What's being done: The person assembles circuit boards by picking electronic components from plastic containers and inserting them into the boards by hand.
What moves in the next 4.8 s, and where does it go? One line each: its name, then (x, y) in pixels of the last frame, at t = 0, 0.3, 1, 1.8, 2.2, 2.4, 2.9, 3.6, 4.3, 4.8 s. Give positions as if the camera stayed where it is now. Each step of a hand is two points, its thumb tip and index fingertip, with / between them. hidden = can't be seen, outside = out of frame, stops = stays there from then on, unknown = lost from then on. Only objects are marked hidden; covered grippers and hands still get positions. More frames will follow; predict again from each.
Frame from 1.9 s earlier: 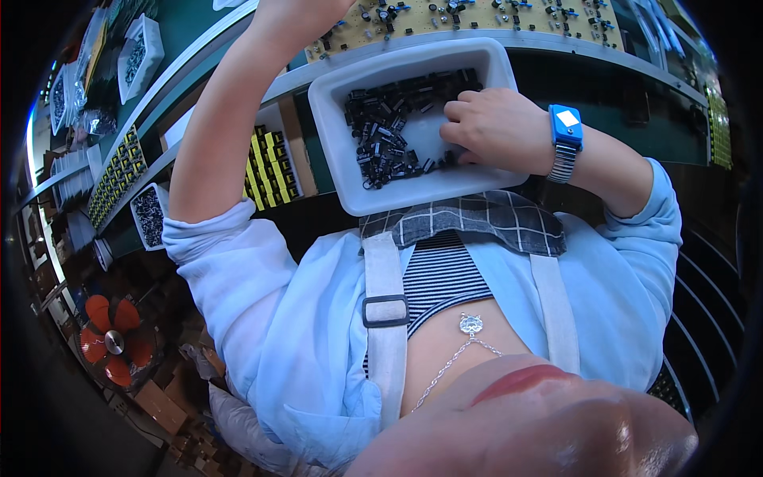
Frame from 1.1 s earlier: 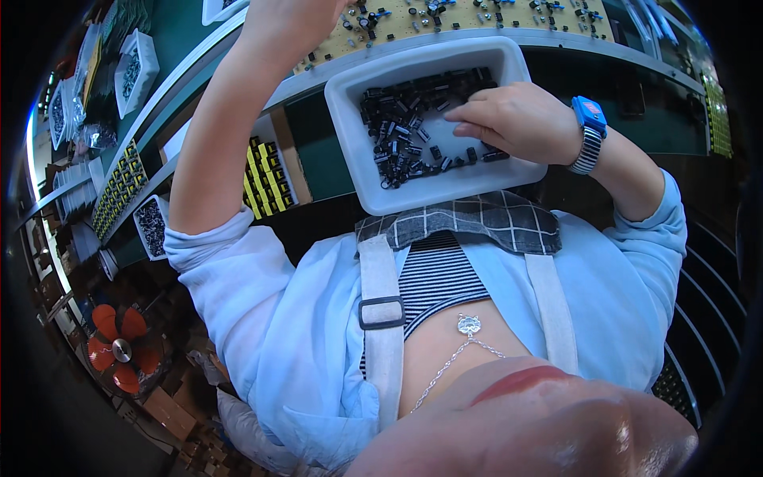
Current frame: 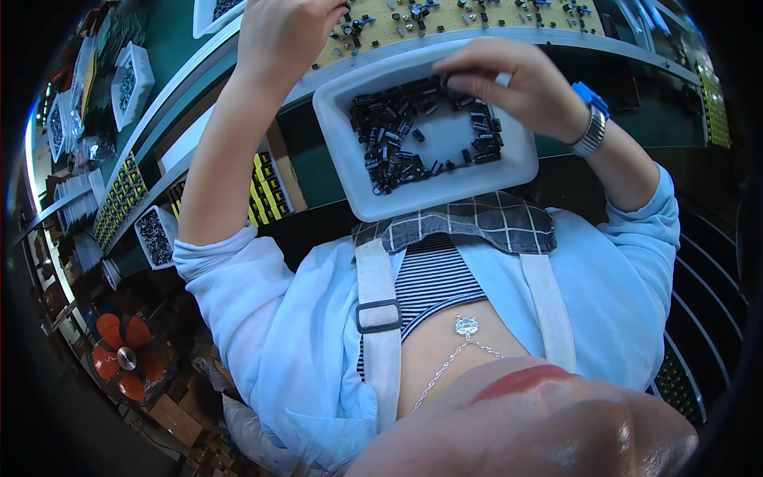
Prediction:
left hand: (337, 16)/(340, 7) (423, 155)/(446, 134) (411, 57)/(412, 27) (440, 163)/(450, 136) (470, 151)/(474, 136) (468, 146)/(468, 135) (488, 156)/(511, 142) (469, 161)/(476, 155) (486, 139)/(505, 128) (476, 106)/(498, 94)
right hand: (460, 91)/(445, 73) outside outside outside (501, 127)/(499, 120) (491, 132)/(490, 125) outside outside outside outside

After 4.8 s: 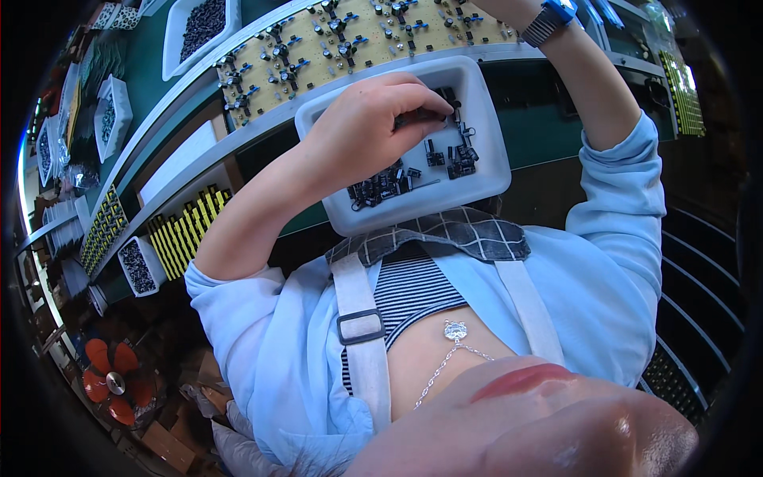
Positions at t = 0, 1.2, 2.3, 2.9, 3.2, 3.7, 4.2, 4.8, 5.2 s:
left hand: (428, 126)/(449, 112) (374, 28)/(366, 31) (386, 28)/(364, 29) (385, 29)/(368, 30) (370, 50)/(365, 47) (406, 178)/(416, 168) (415, 169)/(420, 160) (423, 164)/(430, 156) (420, 169)/(429, 158)
right hand: outside (440, 173)/(422, 156) (414, 162)/(411, 144) (409, 165)/(404, 145) (419, 112)/(412, 101) outside outside outside outside

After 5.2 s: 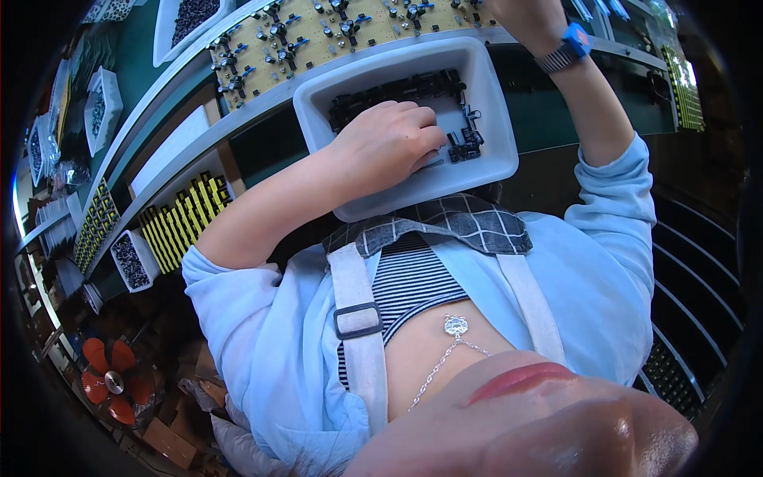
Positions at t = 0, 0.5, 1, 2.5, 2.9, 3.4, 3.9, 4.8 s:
tan circuit board panel: (358, 29) (364, 20) (334, 31) (326, 33) stops
left hand: (428, 154)/(437, 143) (444, 5)/outside (367, 5)/outside (382, 15)/(375, 9) (380, 12)/(383, 2) (378, 21)/(381, 12) (376, 26)/(381, 12) (399, 161)/(424, 137)
right hand: outside (552, 24)/(553, 9) (499, 23)/(495, 3) (437, 152)/(415, 141) (429, 154)/(414, 144) (428, 156)/(415, 145) (426, 154)/(414, 144) (469, 1)/outside

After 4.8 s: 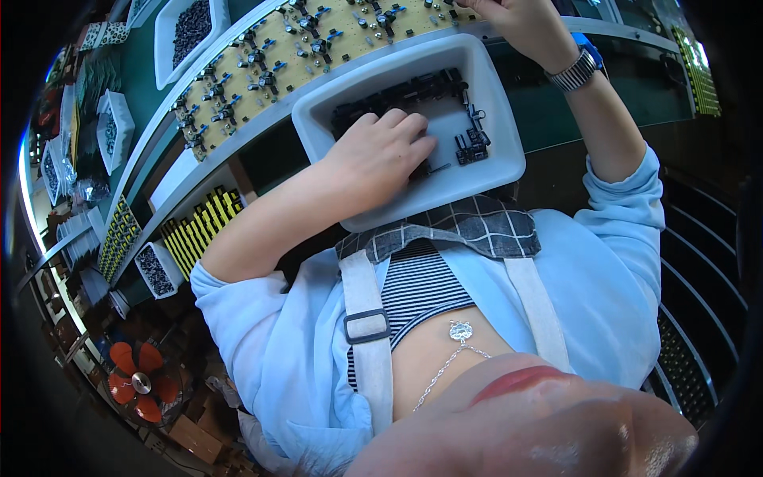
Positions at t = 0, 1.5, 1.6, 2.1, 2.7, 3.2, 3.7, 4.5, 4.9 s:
left hand: (406, 164)/(428, 139) outside outside outside outside (461, 17)/outside (483, 418)/(519, 400) (485, 430)/(504, 422) (475, 435)/(478, 415)
right hand: outside (436, 163)/(432, 158) (432, 164)/(430, 158) (435, 163)/(430, 153) (430, 158)/(414, 149) (467, 44)/(452, 22) outside outside outside

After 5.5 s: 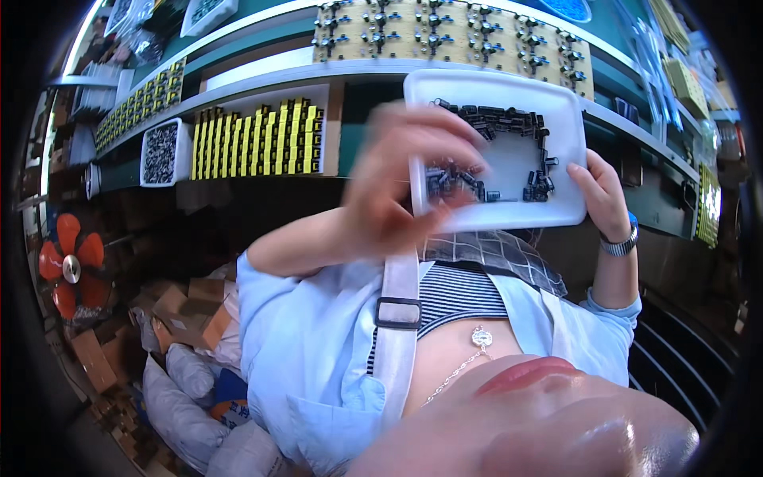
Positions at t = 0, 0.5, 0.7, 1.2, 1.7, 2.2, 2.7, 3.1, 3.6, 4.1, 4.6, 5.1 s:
white plastic tray of black capacitors: (495, 150) (298, 42) (228, 7) outside outside outside stops
left hand: (463, 201)/(473, 154) (225, 93)/(251, 73) (208, 4)/outside outside (103, 126)/(86, 142) (179, 140)/(176, 146) (173, 132)/(172, 146) (161, 136)/(167, 148) (158, 124)/(161, 145) (150, 125)/(157, 136) (149, 125)/(152, 139) (157, 75)/(171, 102)
right hand: (570, 167)/(559, 158) (490, 106)/(475, 113) (486, 156)/(488, 158) (489, 171)/(494, 174) (486, 175)/(492, 175) (492, 172)/(498, 175) (482, 171)/(488, 174) (480, 175)/(487, 175) (475, 178)/(482, 178) (472, 177)/(480, 179) (470, 181)/(479, 181) (439, 161)/(437, 149)

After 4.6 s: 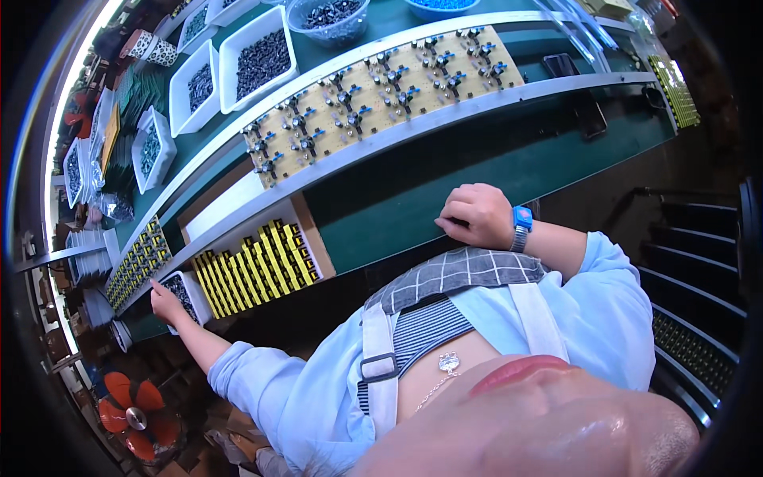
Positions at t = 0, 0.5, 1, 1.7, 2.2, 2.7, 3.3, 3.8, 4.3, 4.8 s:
handful of small black components: hidden hidden (357, 219) (342, 214) (361, 207) hidden hidden (367, 212) (373, 214) (380, 217)
small black component with wire leads: hidden hidden hidden hidden (352, 203) (369, 196) (368, 189) hidden hidden hidden
left hand: (153, 278)/(161, 288) (140, 246)/(164, 265) (304, 183)/(326, 213) (311, 188)/(324, 199) (325, 179)/(345, 171) (351, 198)/(355, 194) (364, 201)/(364, 184) (348, 185)/(363, 169) (349, 181)/(371, 157) (348, 182)/(372, 150)
right hand: (446, 222)/(453, 219) (408, 225)/(401, 217) (376, 235)/(362, 218) (365, 218)/(351, 199) (361, 207)/(355, 194) (374, 186)/(369, 180) (377, 197)/(372, 189) (348, 130)/(344, 121) (346, 122)/(342, 112) (369, 187)/(376, 194)

